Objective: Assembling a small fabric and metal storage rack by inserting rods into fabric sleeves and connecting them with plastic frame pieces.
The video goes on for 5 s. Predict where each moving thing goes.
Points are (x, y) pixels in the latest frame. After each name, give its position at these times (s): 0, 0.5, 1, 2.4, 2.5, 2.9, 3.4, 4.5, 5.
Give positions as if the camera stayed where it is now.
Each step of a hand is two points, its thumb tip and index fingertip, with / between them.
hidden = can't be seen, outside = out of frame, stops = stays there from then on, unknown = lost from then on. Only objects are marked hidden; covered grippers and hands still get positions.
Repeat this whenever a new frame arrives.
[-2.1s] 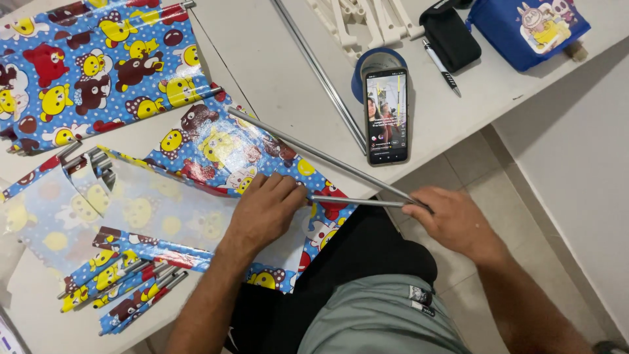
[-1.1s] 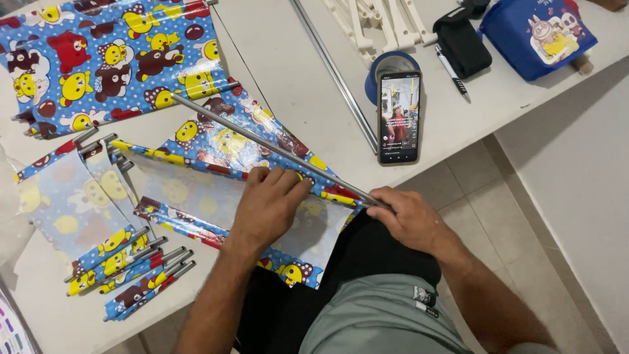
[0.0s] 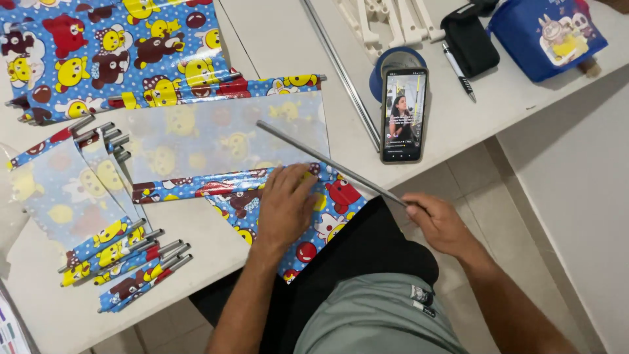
blue cartoon-print fabric panel: (228, 138) (229, 135) (230, 135) (257, 161) (273, 164) (277, 163) (284, 164) (122, 54) (139, 54)
gray metal rod: (218, 90) (218, 90) (218, 90) (243, 134) (247, 136) (247, 138) (249, 137) hidden hidden
gray metal rod: (336, 165) (406, 196) (412, 202) (259, 194) (272, 196) (266, 197) (266, 198) hidden hidden
left hand: (318, 194)/(318, 178) (315, 178)/(315, 171) (319, 173)/(315, 174) (303, 203)/(308, 197) (276, 202)/(281, 198) (284, 199)/(284, 199) (294, 199)/(291, 201) (263, 291)/(258, 280) (288, 268)/(287, 256)
right hand: (411, 205)/(401, 195) (460, 224)/(457, 216) (470, 227)/(467, 218) (372, 215)/(360, 196) (382, 211)/(376, 194) (354, 211)/(361, 193) (348, 215)/(358, 191) (210, 21)/(224, 5) (336, 98)/(335, 84)

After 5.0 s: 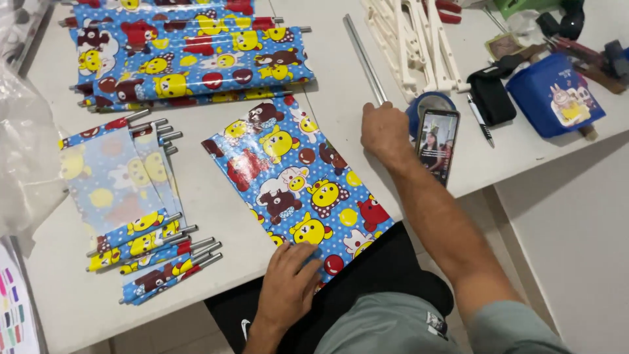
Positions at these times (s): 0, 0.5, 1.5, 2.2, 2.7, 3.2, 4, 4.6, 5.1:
blue cartoon-print fabric panel: (297, 185) (297, 185) (297, 185) (297, 185) (292, 172) (273, 186) (246, 206) stops
gray metal rod: (374, 87) (354, 100) (357, 160) (448, 160) (499, 160) (500, 141) (434, 223) (439, 228) (441, 227)
gray metal rod: (379, 87) (385, 79) (358, 138) (452, 174) (502, 188) (519, 165) (439, 229) stops
left hand: (318, 274)/(320, 262) (322, 259)/(319, 246) (325, 263)/(320, 247) (306, 280)/(325, 250) (295, 228)/(298, 224) unknown
right hand: (373, 124)/(373, 113) (351, 121)/(368, 100) (388, 182)/(384, 183) (461, 178)/(462, 179) (495, 199)/(496, 200) (498, 191)/(496, 195) (443, 238)/(436, 229) (449, 242)/(443, 234) (451, 242)/(445, 234)

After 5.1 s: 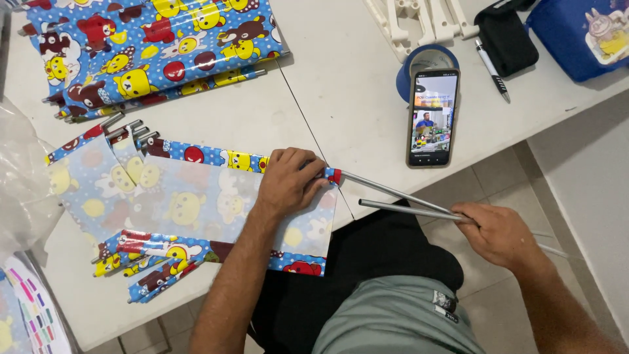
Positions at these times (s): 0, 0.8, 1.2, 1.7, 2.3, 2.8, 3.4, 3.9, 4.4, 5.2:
blue cartoon-print fabric panel: (231, 205) (231, 206) (231, 206) (255, 204) (247, 187) (251, 186) (244, 184) (234, 177) (215, 131) (225, 141)
gray metal rod: (442, 209) (432, 212) (432, 206) (370, 195) (383, 195) (332, 169) (285, 157) (272, 147) (222, 83) (222, 98)
gray metal rod: (437, 215) (437, 218) (437, 219) (365, 193) (423, 202) (373, 173) (364, 169) (351, 168) (372, 202) (440, 209)
left hand: (329, 179)/(323, 168) (329, 180)/(323, 170) (328, 179)/(323, 171) (356, 188)/(353, 182) (343, 181)/(349, 178) (343, 183)/(347, 179) (346, 177)/(344, 174) (336, 170)/(336, 169) (288, 95)/(303, 76) (316, 180)/(315, 179)
right hand: (459, 221)/(453, 212) (457, 227)/(449, 219) (453, 219)/(447, 209) (383, 201)/(376, 186) (447, 215)/(441, 204) (402, 198)/(399, 188) (383, 196)/(375, 191) (378, 194)/(369, 180) (391, 214)/(380, 204) (440, 214)/(430, 204)

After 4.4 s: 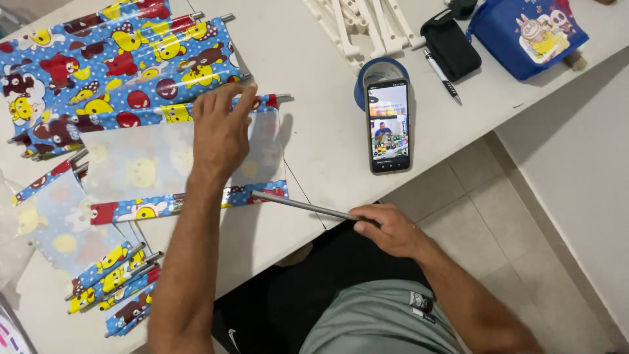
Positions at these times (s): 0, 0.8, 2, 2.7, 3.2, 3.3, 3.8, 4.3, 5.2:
blue cartoon-print fabric panel: (182, 157) (191, 167) (193, 170) (203, 178) (202, 177) (204, 178) (195, 181) (201, 190) (194, 204)
gray metal rod: (182, 112) (183, 126) (183, 126) (198, 134) (209, 133) (209, 135) (203, 140) (210, 153) (204, 179)
gray metal rod: (339, 213) (403, 216) (411, 218) (377, 214) (377, 222) (376, 222) (344, 230) (324, 238) (286, 226)
left hand: (247, 118)/(258, 99) (284, 196)/(282, 195) (282, 201)/(280, 199) (280, 224)/(261, 201) (278, 236)/(263, 208) (278, 237)/(262, 209) (278, 234)/(269, 223) (298, 239)/(291, 226) (260, 231)/(261, 227)
right hand: (358, 223)/(347, 215) (406, 219)/(397, 210) (404, 219)/(400, 209) (365, 219)/(362, 211) (360, 224)/(375, 227) (360, 223)/(369, 223) (350, 229)/(346, 226) (343, 235)/(337, 230) (393, 215)/(396, 204)

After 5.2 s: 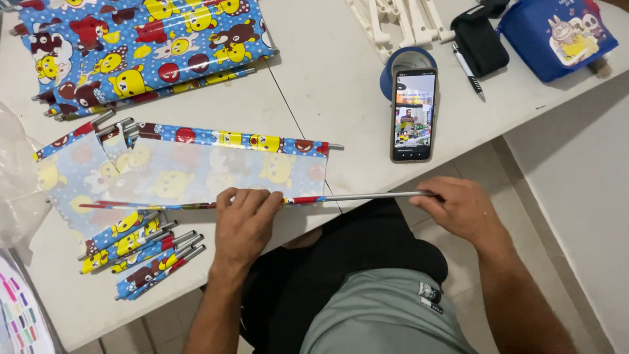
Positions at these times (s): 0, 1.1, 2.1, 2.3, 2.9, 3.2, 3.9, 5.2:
blue cartoon-print fabric panel: (218, 169) (279, 153) (204, 197) (185, 172) (225, 158) (222, 165) (221, 173) (232, 174)
gray metal rod: (236, 140) (258, 136) (164, 170) (214, 184) (239, 198) (229, 212) (229, 212) (238, 216)
gray metal rod: (305, 200) (267, 170) (196, 221) (188, 135) (199, 119) (205, 124) stops
white plastic frame piece: hidden hidden hidden outside outside outside (304, 94) (318, 88)
left hand: (280, 202)/(281, 198) (217, 222)/(197, 208) (143, 230)/(92, 209) (122, 236)/(104, 236) (173, 221)/(134, 207) (277, 208)/(270, 185) (258, 209)/(244, 196) (149, 266)/(130, 260)
right hand: (410, 199)/(413, 189) (351, 187)/(353, 179) (341, 179)/(340, 174) (325, 117)/(327, 114) (322, 28)/(324, 11) (366, 37)/(378, 18) (331, 163)/(318, 148) (330, 144)/(326, 131)

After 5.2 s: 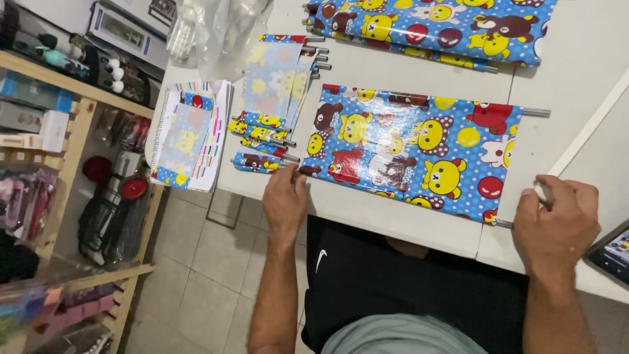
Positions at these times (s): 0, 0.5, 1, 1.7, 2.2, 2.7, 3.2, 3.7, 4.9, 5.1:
blue cartoon-print fabric panel: (408, 152) (411, 152) (413, 151) (408, 148) (405, 145) (405, 145) (405, 145) (404, 145) (351, 164) (351, 164)
gray metal rod: (398, 194) (397, 194) (398, 196) (396, 198) (400, 193) (400, 193) (400, 193) (392, 191) (336, 210) (336, 210)
gray metal rod: (432, 101) (432, 101) (432, 101) (432, 101) (432, 101) (432, 101) (432, 101) (430, 98) (376, 116) (376, 116)
white plastic frame piece: (588, 133) (592, 127) (584, 131) (606, 124) (548, 219) (445, 226) (542, 295) (560, 314) (500, 259) (504, 254)
left hand: (304, 177)/(296, 164) (316, 173)/(292, 165) (316, 174)/(298, 168) (315, 176)/(308, 172) (465, 235)/(468, 207) (430, 254)/(420, 236) (510, 293)/(503, 289) (363, 191)/(388, 176) (346, 247)/(351, 236) (356, 275)/(340, 276)
right hand: (534, 193)/(542, 178) (534, 195)/(541, 179) (535, 194)/(542, 178) (551, 194)/(551, 174) (534, 275)/(539, 272) outside (542, 285)/(561, 248) (547, 282)/(564, 245) (483, 221)/(495, 192) (483, 220)/(496, 190)

